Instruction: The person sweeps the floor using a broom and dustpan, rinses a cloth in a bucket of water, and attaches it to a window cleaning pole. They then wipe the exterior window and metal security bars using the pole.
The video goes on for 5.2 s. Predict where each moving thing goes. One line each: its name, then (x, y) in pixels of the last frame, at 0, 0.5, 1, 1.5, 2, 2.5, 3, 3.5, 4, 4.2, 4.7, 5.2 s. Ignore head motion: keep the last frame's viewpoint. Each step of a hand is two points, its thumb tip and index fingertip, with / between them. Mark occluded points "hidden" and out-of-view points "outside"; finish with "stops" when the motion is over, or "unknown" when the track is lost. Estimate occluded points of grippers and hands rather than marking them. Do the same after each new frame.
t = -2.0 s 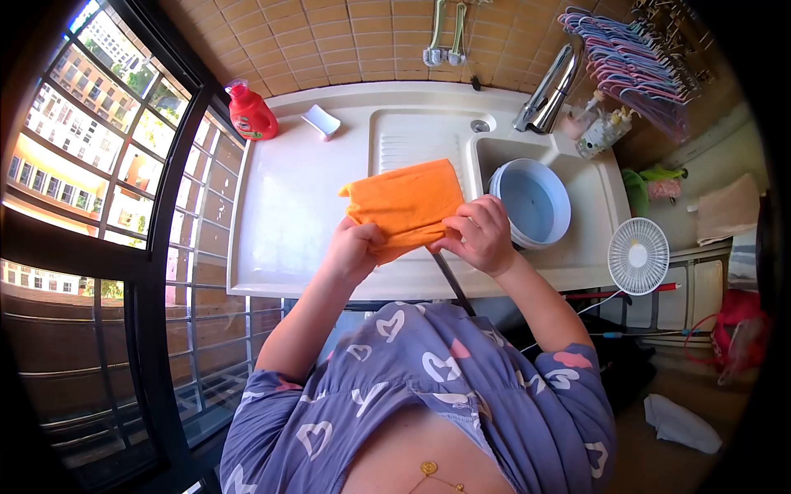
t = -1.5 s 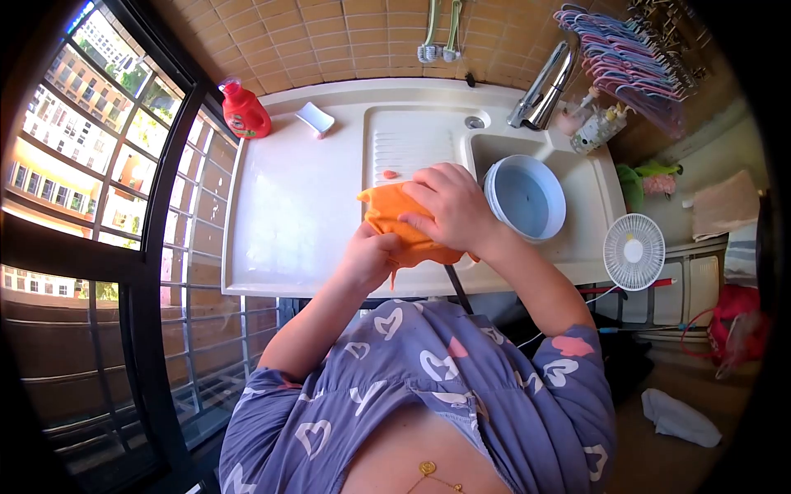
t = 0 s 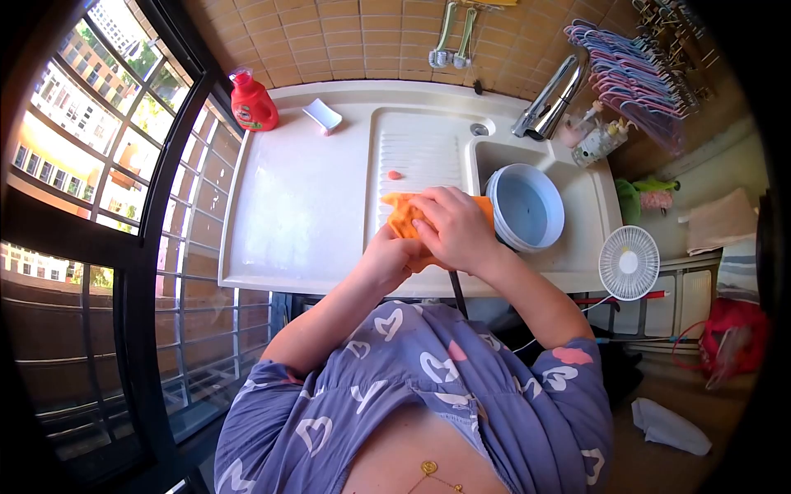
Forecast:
orange cloth: (408, 222) (413, 224) (427, 228) (436, 237) (439, 242) (439, 248) (433, 248) (437, 250) (443, 252) (446, 257) (454, 256) (465, 254)
metal window cleaning pole with flat white head: (457, 293) (461, 300) (463, 298) (465, 297) (465, 302) (462, 305) (459, 306) (461, 305) (465, 304) (461, 306) (470, 306) (473, 309)
left hand: (424, 247)/(429, 224) (424, 251)/(432, 226) (420, 252)/(427, 225) (416, 258)/(424, 231) (415, 265)/(424, 236) (415, 267)/(423, 238) (414, 270)/(425, 241) (418, 274)/(431, 242) (419, 268)/(391, 210) (427, 288)/(434, 214) (437, 277)/(447, 225) (447, 271)/(462, 217)
right hand: (422, 222)/(416, 201) (423, 231)/(428, 210) (440, 235)/(467, 206) (452, 259)/(476, 215) (461, 266)/(485, 220) (473, 269)/(492, 222) (451, 287)/(457, 212) (456, 287)/(460, 217) (461, 284)/(463, 224) (458, 287)/(458, 227) (466, 278)/(466, 225) (476, 276)/(477, 222)

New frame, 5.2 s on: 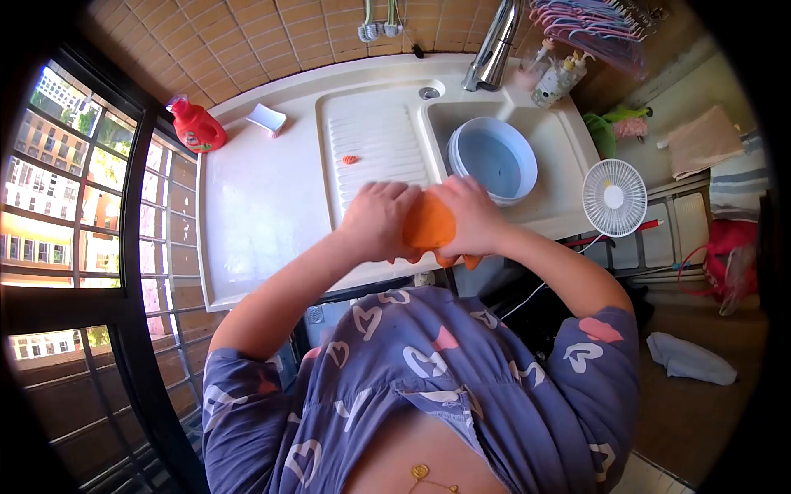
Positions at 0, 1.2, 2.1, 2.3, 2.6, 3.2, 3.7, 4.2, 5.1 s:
orange cloth: (429, 225) (557, 200) (439, 110) (250, 27) (145, 99) (98, 189) (63, 265) (64, 297) (153, 310)
metal window cleaning pole with flat white head: (450, 280) (489, 268) (351, 302) (285, 285) (281, 298) (200, 379) (154, 426) (148, 452) (221, 448)
black-framed sliding window sash: (74, 398) (74, 398) (74, 398) (74, 398) (74, 398) (74, 398) (74, 398) (74, 398) (87, 420)
left hand: (413, 247)/(416, 187) (483, 297)/(473, 303) (385, 194)/(401, 208) (246, 151)/(280, 157) (177, 174)/(197, 179) (265, 462)/(220, 436) outside outside outside
right hand: (447, 245)/(434, 188) (529, 254)/(518, 168) (504, 162)/(464, 80) (420, 171)/(407, 144) (328, 349)/(308, 335) (183, 376)/(187, 374) (135, 418)/(144, 410) (134, 397)/(129, 396) (23, 282)/(27, 278)

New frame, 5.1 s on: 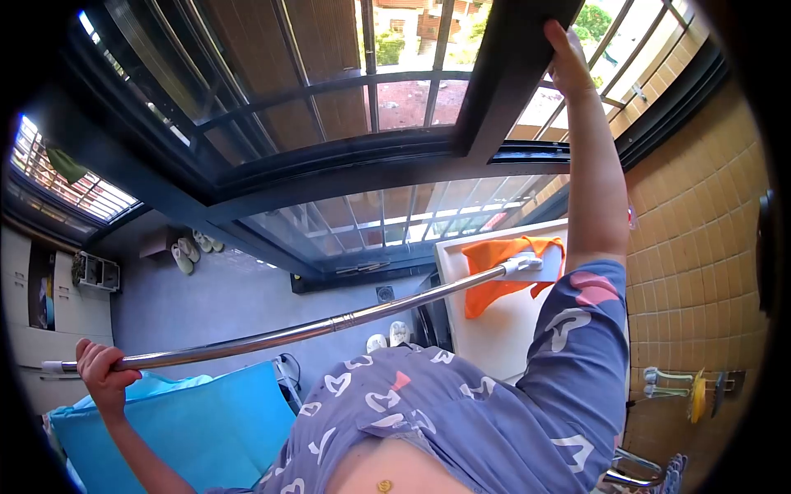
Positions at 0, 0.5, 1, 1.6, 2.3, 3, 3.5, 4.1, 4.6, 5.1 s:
orange cloth: (507, 272) (453, 246) (443, 274) (447, 280) (243, 315) (307, 192) (330, 161) (328, 198) hidden hidden
metal window cleaning pole with flat white head: (328, 325) (270, 338) (257, 333) (242, 321) (176, 181) (279, 21) (329, 37) (316, 84) (357, 77) (350, 56)
black-framed sliding window sash: (321, 68) (446, 34) (538, 6) (594, 39) (544, 114) stops
left hand: (144, 378)/(114, 362) (140, 402)/(113, 391) (131, 390)/(103, 376) (98, 389)/(71, 374) unknown
right hand: (555, 28)/(529, 15) (638, 65)/(618, 57) (377, 117)/(382, 91) (423, 106)/(430, 74) (114, 10)/(165, 29) (251, 42)/(266, 47) (302, 67)/(312, 75) (300, 98)/(314, 114) (343, 86)/(346, 96) (366, 107)/(371, 120)

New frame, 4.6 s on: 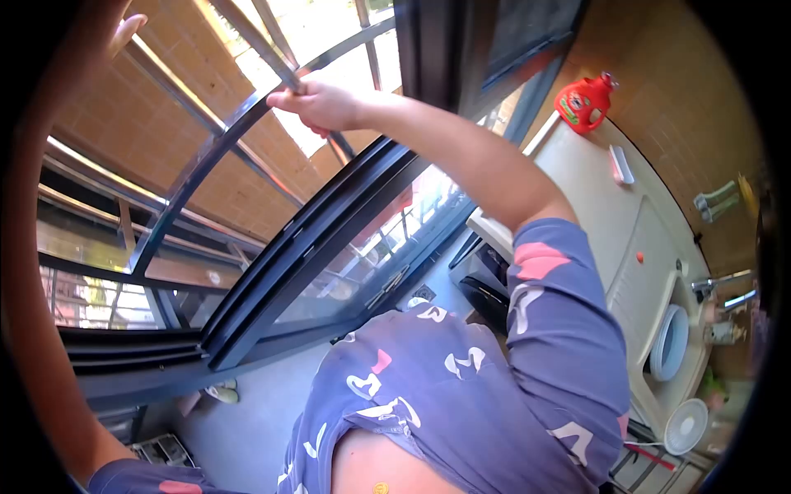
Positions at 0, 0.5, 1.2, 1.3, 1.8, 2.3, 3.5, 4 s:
orange cloth: hidden hidden (493, 133) (497, 134) (518, 137) (540, 104) (503, 163) (540, 127)
metal window cleaning pole with flat white head: (284, 72) (259, 48) (295, 110) (303, 110) (290, 113) (316, 127) (345, 84) (308, 75)
right hand: (269, 102)/(276, 116) (313, 112)/(327, 126) (319, 128)/(335, 121) (316, 131)/(328, 116) (322, 124)/(324, 115) (354, 146)/(348, 130) (268, 88)/(302, 80) (336, 96)/(332, 82)

